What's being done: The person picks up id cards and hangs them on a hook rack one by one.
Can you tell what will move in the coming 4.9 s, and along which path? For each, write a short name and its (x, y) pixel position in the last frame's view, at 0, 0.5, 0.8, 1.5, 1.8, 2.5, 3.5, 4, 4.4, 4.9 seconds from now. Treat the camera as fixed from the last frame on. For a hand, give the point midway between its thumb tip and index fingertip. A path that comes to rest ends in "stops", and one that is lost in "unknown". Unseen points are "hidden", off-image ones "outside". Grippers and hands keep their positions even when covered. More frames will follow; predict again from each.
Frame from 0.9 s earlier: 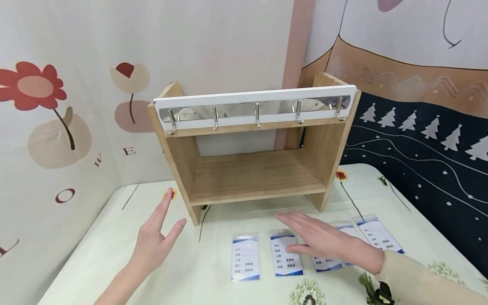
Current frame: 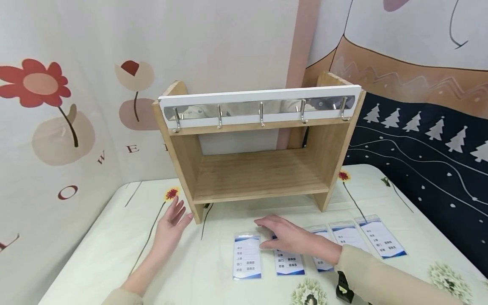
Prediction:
blue and white ID card in clear sleeve: (247, 256) (247, 256) (247, 255) (247, 255) (246, 256) (246, 247) (234, 211) (228, 195) (224, 177) (212, 166)
left hand: (177, 205) (186, 208) (189, 211) stops
right hand: (251, 234) (245, 238) (245, 238) (245, 241) (246, 242) (243, 231) (232, 199) (226, 182) (225, 164) (213, 153)

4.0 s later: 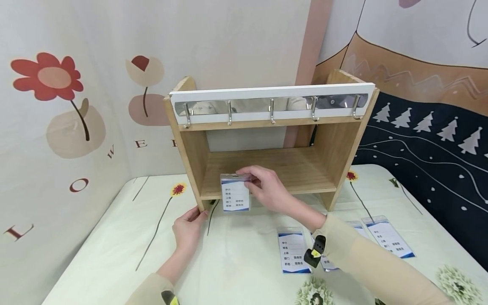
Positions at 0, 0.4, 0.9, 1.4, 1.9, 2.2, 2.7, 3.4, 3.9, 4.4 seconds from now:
blue and white ID card in clear sleeve: (236, 192) (232, 174) (220, 164) (208, 159) (201, 155) (198, 151) (189, 148) (190, 155) (191, 150) (191, 150)
right hand: (234, 180) (233, 161) (221, 150) (208, 145) (200, 141) (197, 138) (189, 131) (190, 128) (196, 133) (228, 164)

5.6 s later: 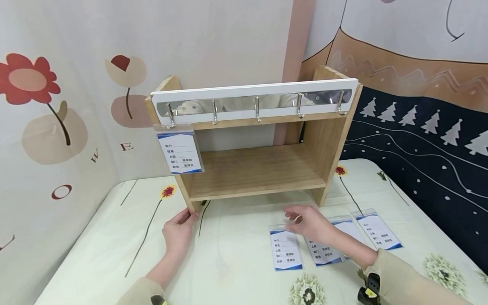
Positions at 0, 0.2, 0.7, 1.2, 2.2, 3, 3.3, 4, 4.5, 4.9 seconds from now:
blue and white ID card in clear sleeve: (286, 248) (286, 248) (286, 248) (286, 247) (285, 246) (271, 230) (266, 226) (256, 212) (246, 194) (241, 177)
right hand: (278, 220) (281, 225) (281, 231) (280, 232) (277, 230) (264, 213) (261, 210) (253, 196) (244, 179) (240, 163)

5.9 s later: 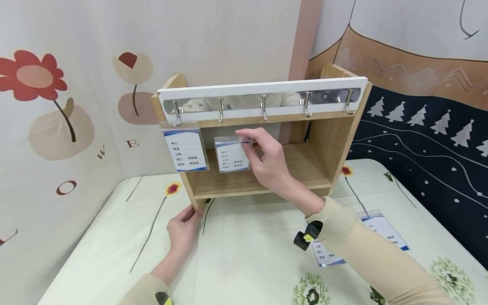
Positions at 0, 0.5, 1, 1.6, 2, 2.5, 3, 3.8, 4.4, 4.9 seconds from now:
blue and white ID card in clear sleeve: (233, 154) (224, 146) (224, 148) (222, 151) (223, 149) (222, 144) stops
right hand: (233, 139) (226, 129) (221, 124) (220, 123) (222, 122) (229, 127) (250, 149) (287, 182) (304, 204) (314, 220)

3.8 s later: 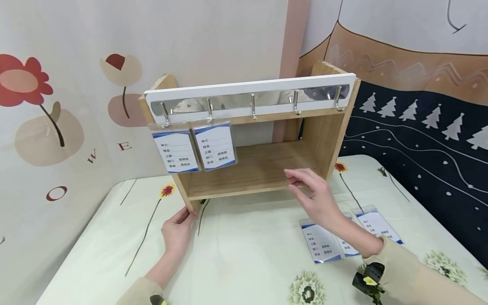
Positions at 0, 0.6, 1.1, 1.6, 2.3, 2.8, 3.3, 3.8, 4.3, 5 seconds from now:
blue and white ID card in clear sleeve: (320, 241) (320, 241) (321, 241) (321, 240) (320, 241) (320, 240) (313, 232) (303, 222) (293, 216) (284, 201)
right hand: (280, 181) (298, 202) (308, 218) (310, 222) (310, 226) (310, 225) (304, 213) (298, 205) (290, 199) (282, 182)

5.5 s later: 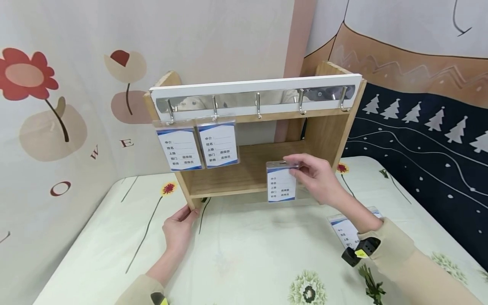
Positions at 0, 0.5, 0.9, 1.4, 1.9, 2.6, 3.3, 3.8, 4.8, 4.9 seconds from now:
blue and white ID card in clear sleeve: (281, 181) (275, 171) (270, 164) (263, 157) (261, 147) (260, 144) stops
right hand: (281, 167) (275, 156) (273, 147) (267, 137) (264, 126) (263, 120) (262, 121) (263, 121) (280, 139) (282, 142)

